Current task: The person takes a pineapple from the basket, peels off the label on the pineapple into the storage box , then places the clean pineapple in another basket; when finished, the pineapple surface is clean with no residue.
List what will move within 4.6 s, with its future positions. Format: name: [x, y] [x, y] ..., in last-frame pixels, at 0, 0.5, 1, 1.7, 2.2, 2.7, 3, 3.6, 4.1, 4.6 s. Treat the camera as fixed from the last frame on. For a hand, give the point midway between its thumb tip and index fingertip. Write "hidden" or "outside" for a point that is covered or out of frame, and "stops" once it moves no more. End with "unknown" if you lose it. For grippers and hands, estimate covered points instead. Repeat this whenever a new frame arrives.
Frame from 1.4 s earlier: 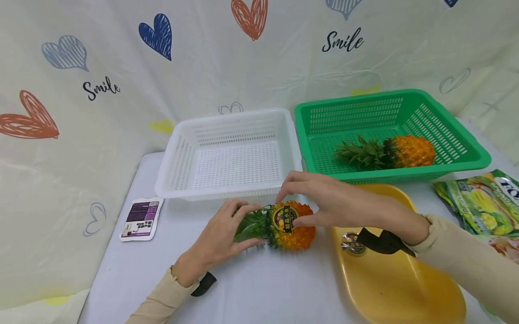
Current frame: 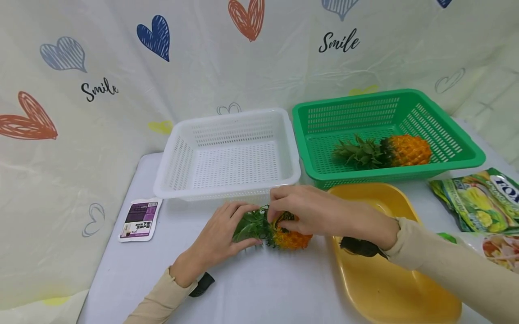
round black and gold label sticker: [284, 221] [327, 220] [371, 219] [378, 234] stops
right hand: [283, 227] [308, 229] [370, 218] [381, 227] [383, 222] [373, 219] [333, 224] [288, 230] [287, 233] [286, 234]

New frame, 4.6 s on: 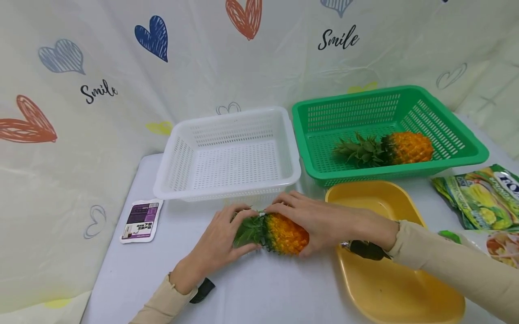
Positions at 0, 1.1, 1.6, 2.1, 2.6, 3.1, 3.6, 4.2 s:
orange pineapple with green crown: [276, 232] [378, 134] [379, 104] [378, 110] [376, 109] [376, 117] [368, 122] [371, 123]
left hand: [266, 232] [283, 211] [333, 195] [329, 166] [327, 159] stops
right hand: [287, 234] [402, 143] [402, 110] [399, 113] [397, 112] [396, 119] stops

